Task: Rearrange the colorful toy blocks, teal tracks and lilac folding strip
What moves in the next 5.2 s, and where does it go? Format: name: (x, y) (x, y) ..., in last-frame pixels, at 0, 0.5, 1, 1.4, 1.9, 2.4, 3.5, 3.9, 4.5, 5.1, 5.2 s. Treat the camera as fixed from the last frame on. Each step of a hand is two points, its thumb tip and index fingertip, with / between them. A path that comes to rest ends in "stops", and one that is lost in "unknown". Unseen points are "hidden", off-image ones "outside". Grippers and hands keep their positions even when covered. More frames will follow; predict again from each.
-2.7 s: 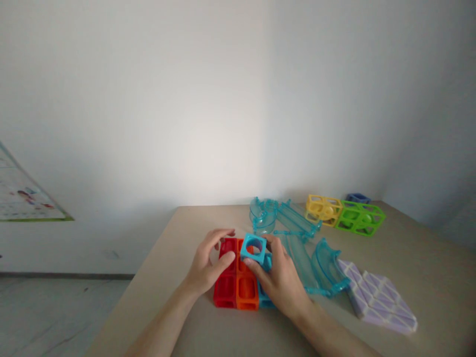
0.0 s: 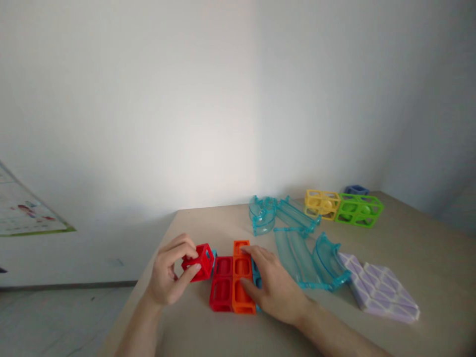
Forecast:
red cube block: (199, 263) (255, 257) (256, 243) (252, 249) (246, 244) stops
orange cube block: (243, 297) (243, 297) (243, 297) (243, 297) (228, 290) (223, 316) (221, 246) stops
red cube block: (221, 295) (221, 295) (221, 295) (221, 295) (221, 295) (221, 295) (221, 295) (218, 292) (219, 293) (238, 292) (238, 290)
red, orange and blue block cluster: (242, 269) (242, 269) (234, 271) (234, 269) (232, 257) (234, 262) (232, 264) (234, 256) (238, 260) (234, 262) (231, 260)
left hand: (201, 260)/(198, 264) (243, 289)/(247, 249) (226, 286)/(239, 247) (231, 280)/(240, 251) (235, 266)/(243, 253) (234, 259)/(241, 250) (216, 248)/(221, 238) (222, 254)/(226, 243) (228, 259)/(228, 243) (220, 250)/(223, 240) (212, 241)/(216, 237)
right hand: (248, 278)/(241, 251) (260, 267)/(255, 245) (262, 250)/(254, 243) (256, 257)/(251, 247) (239, 294)/(238, 295) (236, 328)/(238, 326) (242, 254)/(236, 249) (218, 309)/(223, 296) (221, 307)/(229, 306) (237, 303)/(244, 297) (234, 305)/(237, 284)

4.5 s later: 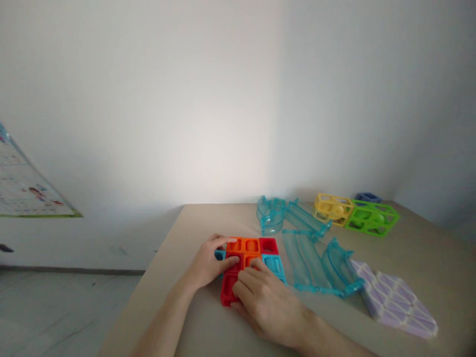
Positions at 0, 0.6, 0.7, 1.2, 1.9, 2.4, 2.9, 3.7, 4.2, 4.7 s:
light blue cube block: (220, 256) (220, 256) (220, 256) (227, 272) (226, 285) (218, 295) (194, 242) (191, 220) stops
red cube block: (269, 246) (269, 246) (269, 246) (269, 246) (259, 241) (249, 239) (234, 223) (220, 201) stops
orange cube block: (235, 246) (235, 246) (235, 246) (235, 246) (227, 242) (217, 229) (209, 218) (199, 199) stops
red cube block: (230, 291) (250, 291) (250, 289) (254, 271) (246, 285) (238, 290) hidden hidden (202, 219) (202, 219)
red, orange and blue block cluster: (252, 259) (249, 261) (247, 258) (253, 250) (244, 262) (237, 264) (215, 234) (207, 209) stops
yellow and green block cluster: (344, 211) (344, 211) (344, 211) (344, 211) (344, 211) (344, 211) (344, 211) (344, 211) (343, 213) (325, 209)
green two-cube block: (384, 220) (384, 220) (384, 220) (384, 220) (384, 220) (384, 220) (384, 220) (384, 220) (382, 232) (367, 264)
left hand: (238, 257)/(237, 241) (231, 247)/(232, 237) (222, 238)/(225, 234) (226, 257)/(225, 244) (233, 257)/(236, 234) (239, 278)/(244, 245) (228, 264)/(233, 238) (220, 224)/(217, 205) (240, 252)/(248, 251) (243, 239)/(247, 234)
right hand: (232, 304)/(240, 304) (248, 301)/(256, 296) (246, 303)/(249, 283) (247, 281)/(248, 249) (271, 253)/(259, 237) (264, 261)/(248, 247) (252, 276)/(241, 263) (262, 277)/(248, 271) (337, 200)/(346, 201) (335, 192)/(331, 213)

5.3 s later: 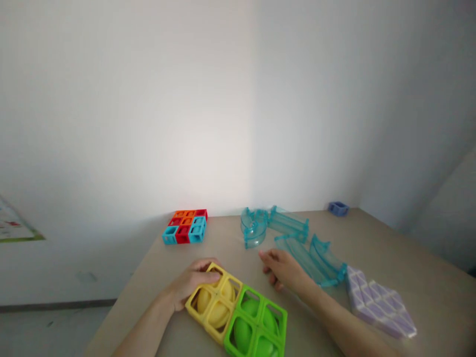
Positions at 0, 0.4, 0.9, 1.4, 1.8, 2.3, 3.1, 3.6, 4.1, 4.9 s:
yellow and green block cluster: (225, 309) (222, 303) (208, 339) (212, 335) (215, 323) (220, 320) (226, 244) (228, 264) (226, 264) (228, 268)
green two-cube block: (269, 334) (268, 296) (258, 310) (261, 303) (255, 284) (260, 265) (262, 287) (267, 289) (269, 285) (269, 292)
left hand: (222, 275)/(224, 274) (210, 261)/(215, 271) (221, 311)/(242, 292) (222, 303)/(241, 284) (224, 289)/(238, 271) (226, 284)/(236, 268) (208, 249)/(205, 236) (217, 277)/(219, 252) (216, 266)/(221, 255) (218, 275)/(219, 257)
right hand: (256, 250)/(262, 265) (250, 274)/(250, 277) (241, 287)/(240, 274) (245, 273)/(244, 267) (247, 271)/(242, 260) (259, 252)/(260, 243) (253, 265)/(254, 251) (249, 275)/(248, 260) (250, 274)/(251, 257) (250, 278)/(246, 262)

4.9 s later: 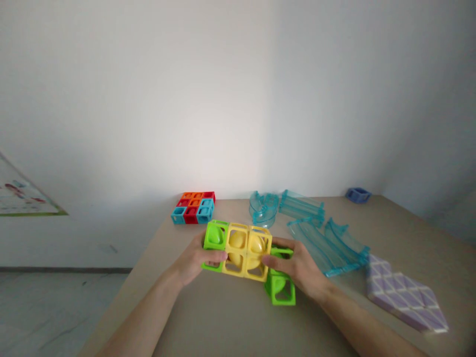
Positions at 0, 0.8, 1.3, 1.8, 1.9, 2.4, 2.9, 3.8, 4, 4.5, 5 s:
yellow and green block cluster: (237, 250) (237, 279) (230, 248) (235, 232) (235, 232) (234, 239) (215, 247) (175, 239) (175, 236) stops
green two-cube block: (281, 277) (289, 290) (285, 254) (262, 266) (263, 265) (266, 266) (238, 263) (205, 236) (205, 233) (202, 232) (200, 232)
left hand: (228, 256)/(228, 239) (223, 263)/(232, 248) (216, 245)/(227, 237) (241, 242)/(234, 224) (242, 244)/(233, 223) (219, 226)/(218, 219) (196, 224)/(194, 228) (206, 247)/(209, 227) (204, 242)/(209, 225) (216, 239)/(226, 225) (252, 272)/(266, 255)
right hand: (261, 261)/(257, 245) (263, 271)/(255, 256) (279, 228)/(272, 228) (261, 252)/(257, 243) (263, 250)/(259, 242) (264, 245)/(258, 241) (257, 262)/(257, 243) (263, 264)/(254, 252) (274, 249)/(267, 240) (271, 253)/(262, 247) (298, 230)/(297, 216)

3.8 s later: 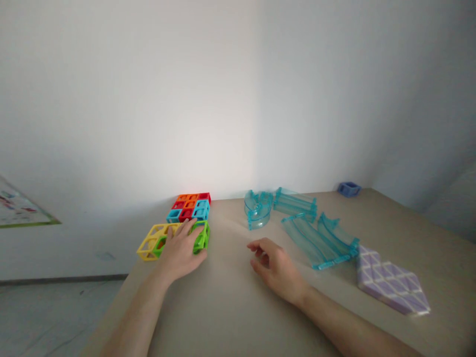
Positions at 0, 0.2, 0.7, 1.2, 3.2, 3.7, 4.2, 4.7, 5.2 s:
small curved teal track: (258, 219) (258, 219) (258, 219) (258, 219) (220, 228) (220, 217) (216, 210) stops
small curved teal track: (255, 210) (255, 210) (255, 210) (255, 210) (252, 233) (235, 220) (225, 210) stops
small curved teal track: (251, 201) (251, 201) (251, 201) (251, 201) (251, 201) (251, 201) (251, 201) (249, 203) (226, 222)
left hand: (201, 247)/(204, 228) (200, 243)/(204, 226) (211, 239)/(220, 225) (246, 269)/(260, 252) (226, 237)/(219, 223) (233, 233)/(228, 224) (226, 238)/(225, 219) (225, 241)/(227, 222) (230, 223)/(226, 221)
right hand: (257, 261)/(248, 249) (268, 246)/(261, 237) (265, 250)/(256, 244) (291, 226)/(289, 213) (257, 238)/(253, 236) (243, 227)/(242, 220) (228, 221)/(227, 215) (250, 210)/(249, 205) (233, 231)/(237, 232)

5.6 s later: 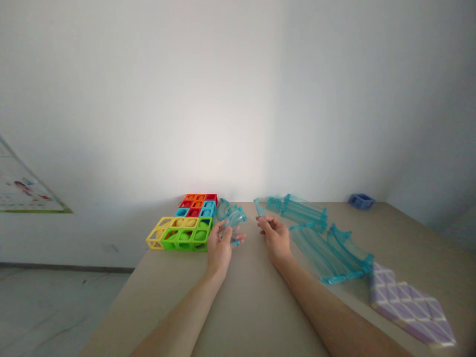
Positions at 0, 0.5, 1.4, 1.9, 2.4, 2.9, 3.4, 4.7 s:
small curved teal track: (234, 224) (235, 225) (241, 238) (242, 239) (243, 236) (241, 235) (239, 233) (249, 222)
small curved teal track: (260, 211) (254, 222) (254, 242) (252, 238) (258, 238) (257, 238) (254, 239) (262, 212)
left hand: (233, 224)/(231, 222) (229, 224)/(230, 224) (239, 236)/(236, 235) (247, 251)/(242, 238) (244, 251)/(240, 236) (244, 248)/(238, 233) (243, 248)/(240, 235) (251, 254)/(255, 234)
right hand: (261, 217)/(260, 221) (261, 234)/(256, 216) (264, 244)/(251, 228) (260, 239)/(248, 222) (267, 240)/(257, 238) (264, 241)/(259, 235) (256, 248)/(253, 232) (277, 231)/(269, 219)

